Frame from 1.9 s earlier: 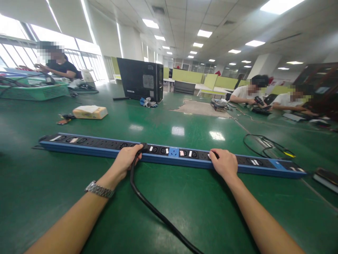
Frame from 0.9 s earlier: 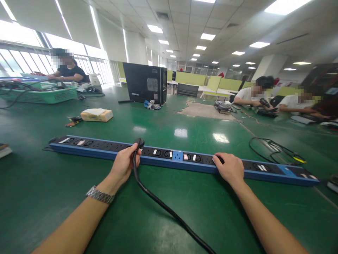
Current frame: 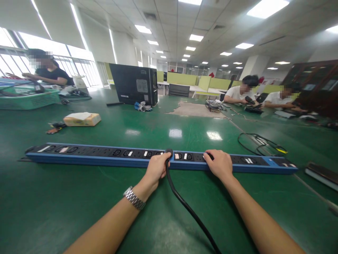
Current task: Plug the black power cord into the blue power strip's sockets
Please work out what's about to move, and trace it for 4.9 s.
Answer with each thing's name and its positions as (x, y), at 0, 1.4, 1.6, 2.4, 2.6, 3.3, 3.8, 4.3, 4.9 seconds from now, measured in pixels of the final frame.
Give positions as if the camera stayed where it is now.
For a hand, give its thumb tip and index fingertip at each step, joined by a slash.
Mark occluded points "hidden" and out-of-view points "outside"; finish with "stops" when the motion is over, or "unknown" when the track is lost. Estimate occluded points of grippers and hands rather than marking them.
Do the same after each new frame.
black power cord with plug: (181, 200) (183, 197) (183, 197) (229, 191) (236, 188) (226, 194) (230, 192) (220, 193) (269, 188)
left hand: (172, 151)/(169, 164) (164, 153)/(169, 147) (163, 152)/(168, 149) (162, 155)/(165, 152) stops
right hand: (205, 153)/(205, 154) (206, 153)/(206, 151) (183, 150)/(186, 160) (194, 148)/(201, 154) (198, 151)/(205, 155) (197, 151)/(203, 159) (197, 151)/(202, 158) (196, 154)/(203, 160) (228, 153)/(236, 157)

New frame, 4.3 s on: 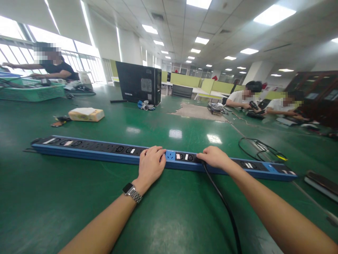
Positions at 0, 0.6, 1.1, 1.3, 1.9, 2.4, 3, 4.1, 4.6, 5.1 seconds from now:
black power cord with plug: (220, 195) (269, 193) (274, 196) (274, 198) (289, 195) (314, 203) (317, 205) hidden (313, 205) (318, 213)
right hand: (198, 155)/(204, 162) (229, 156)/(237, 161) (237, 159)/(245, 163) (235, 160)/(243, 162) (249, 153)/(257, 157) (272, 162)/(277, 167) (270, 165)/(276, 169) unknown

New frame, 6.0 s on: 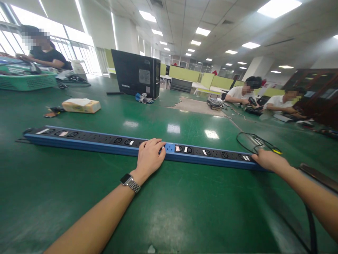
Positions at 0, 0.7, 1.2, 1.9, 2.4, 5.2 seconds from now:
black power cord with plug: (309, 213) (306, 196) (310, 193) (285, 207) (288, 224) (224, 188)
right hand: (252, 154)/(258, 157) (252, 154)/(257, 158) (264, 141)/(265, 148) (230, 151)/(235, 154) (229, 151)/(235, 154) (194, 146)/(199, 148)

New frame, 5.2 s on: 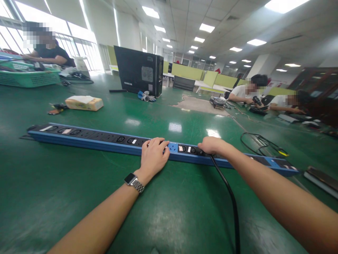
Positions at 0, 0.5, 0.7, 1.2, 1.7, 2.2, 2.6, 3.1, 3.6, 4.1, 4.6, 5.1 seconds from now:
black power cord with plug: (230, 190) (225, 192) (224, 192) (224, 192) (222, 191) (222, 191) (223, 192) (224, 196) (221, 195) (221, 195) stops
left hand: (167, 147)/(170, 143) (167, 147)/(170, 143) (167, 147)/(170, 143) (167, 147)/(170, 143) (167, 148)/(170, 144) (199, 157)/(199, 163) (213, 152)/(212, 159) (210, 153)/(211, 158) (210, 152)/(211, 159) (210, 152)/(210, 160) (195, 147)/(196, 146) (196, 150)/(198, 147)
right hand: (198, 145)/(203, 148) (196, 147)/(202, 149) (197, 144)/(205, 149) (185, 142)/(191, 147) (185, 140)/(192, 146) (199, 129)/(197, 138) (203, 136)/(202, 143) (202, 133)/(201, 143) (201, 134)/(201, 144) (203, 132)/(201, 143) (196, 146)/(207, 155) (199, 148)/(205, 156)

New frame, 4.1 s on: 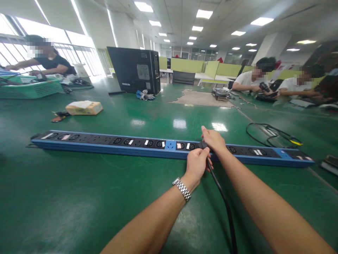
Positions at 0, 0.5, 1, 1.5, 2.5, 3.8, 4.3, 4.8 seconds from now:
black power cord with plug: (222, 193) (224, 192) (226, 191) (241, 182) (186, 179) (197, 193) (190, 195) (183, 184)
left hand: (209, 148)/(210, 157) (193, 143)/(194, 142) (195, 146)/(197, 143) (194, 145)/(196, 146) (155, 132)/(154, 145) (174, 139)/(170, 158) (172, 139)/(174, 157) (153, 122)/(156, 139)
right hand: (203, 127)/(202, 138) (194, 142)/(207, 151) (198, 144)/(205, 152) (210, 118)/(214, 132) (253, 161)/(263, 172) (196, 149)/(197, 144) (183, 151)/(187, 142) (183, 150)/(186, 142)

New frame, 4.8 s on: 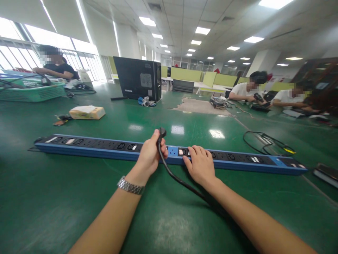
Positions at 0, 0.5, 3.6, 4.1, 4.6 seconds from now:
black power cord with plug: (189, 188) (153, 202) hidden hidden (83, 195)
left hand: (159, 129)/(162, 145) (141, 141)/(134, 155) unknown

